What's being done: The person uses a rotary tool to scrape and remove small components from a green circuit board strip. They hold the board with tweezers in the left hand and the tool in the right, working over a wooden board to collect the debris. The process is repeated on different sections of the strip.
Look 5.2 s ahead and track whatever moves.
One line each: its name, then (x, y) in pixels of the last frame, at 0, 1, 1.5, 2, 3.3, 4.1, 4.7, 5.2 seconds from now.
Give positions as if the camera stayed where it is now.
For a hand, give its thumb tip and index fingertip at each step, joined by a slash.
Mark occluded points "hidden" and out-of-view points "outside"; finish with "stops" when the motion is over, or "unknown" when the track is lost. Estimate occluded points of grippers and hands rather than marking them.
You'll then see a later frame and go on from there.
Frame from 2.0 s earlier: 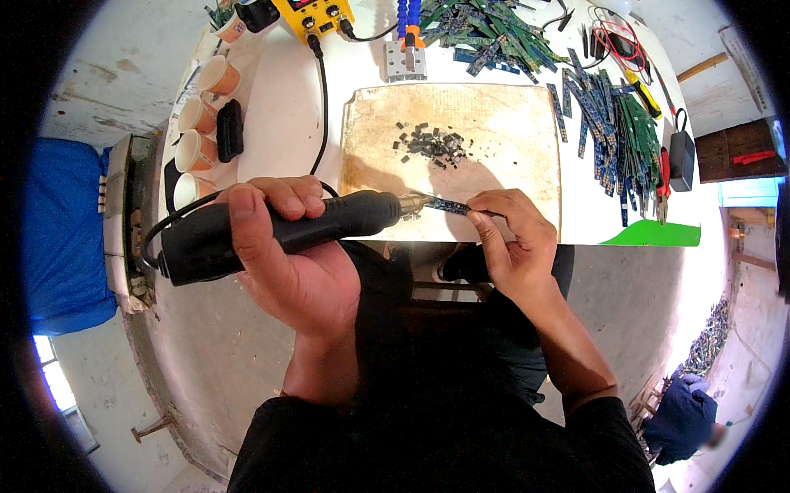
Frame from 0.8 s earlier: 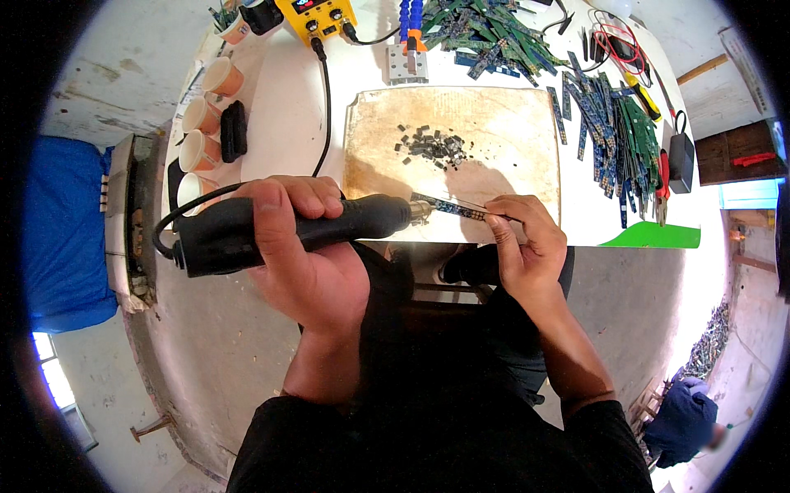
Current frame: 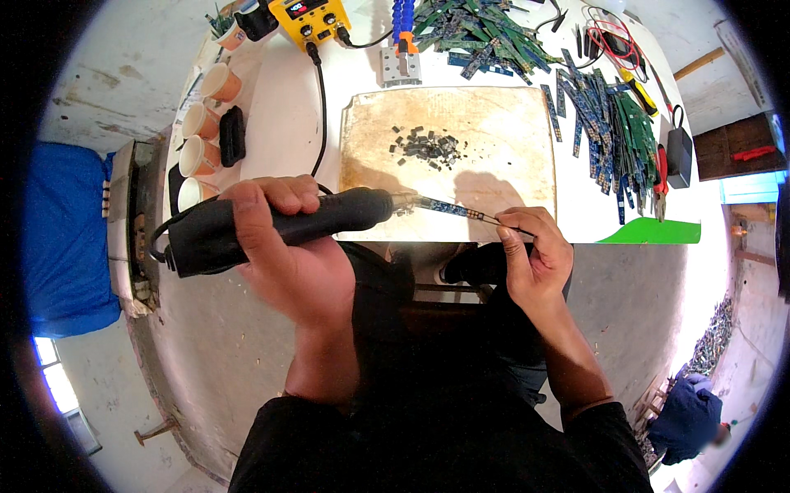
black hot air gun handpiece: (290, 224) (292, 229) (290, 229) (304, 234) (339, 233) (329, 231) stops
black metal tweezers: (504, 224) (457, 207) (457, 206) (492, 171) (502, 219) (485, 206) stops
left hand: (243, 190)/(270, 206) (253, 194)/(277, 212) (247, 195)/(270, 210) (254, 199)/(284, 218) (294, 196)/(321, 215) (275, 201)/(301, 217) stops
right hand: (505, 228)/(507, 219) (473, 220)/(474, 210) (471, 215)/(471, 207) (500, 180)/(504, 173) (505, 221)/(505, 216) (494, 210)/(493, 203) stops

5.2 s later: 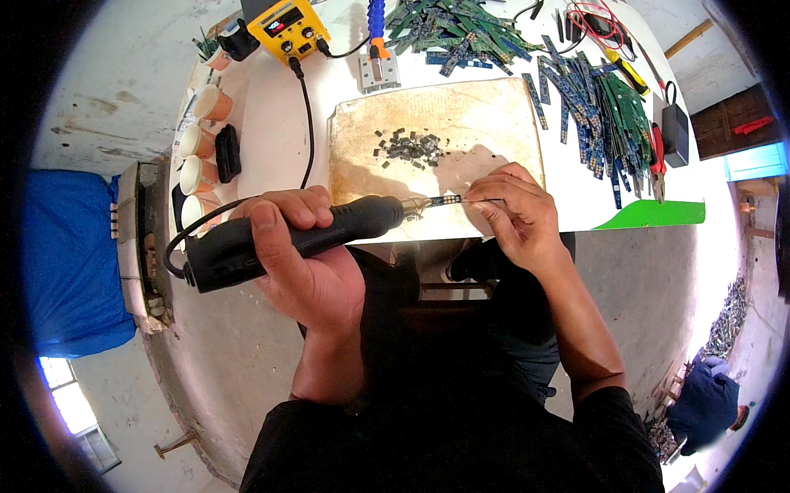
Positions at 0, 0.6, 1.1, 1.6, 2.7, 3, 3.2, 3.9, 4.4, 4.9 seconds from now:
black hot air gun handpiece: (305, 235) (305, 237) (306, 235) (307, 235) (322, 236) (329, 232) (329, 233) (329, 231) (322, 223) (323, 223)
black metal tweezers: (469, 201) (469, 201) (469, 202) (470, 201) (496, 194) (493, 200) (493, 198) (487, 194) (484, 188) (484, 189)
left hand: (252, 213)/(282, 226) (253, 212)/(282, 227) (254, 209)/(284, 227) (257, 209)/(286, 223) (270, 211)/(299, 221) (282, 208)/(305, 212) (281, 209)/(301, 213) (291, 204)/(316, 209) (306, 182)/(314, 188) (316, 177)/(319, 185)
right hand: (481, 204)/(477, 198) (482, 204)/(479, 198) (483, 204)/(477, 199) (481, 203)/(478, 199) (505, 197)/(507, 190) (505, 202)/(506, 197) (504, 201)/(506, 197) (500, 195)/(501, 191) (494, 190)/(493, 183) (495, 189)/(493, 183)

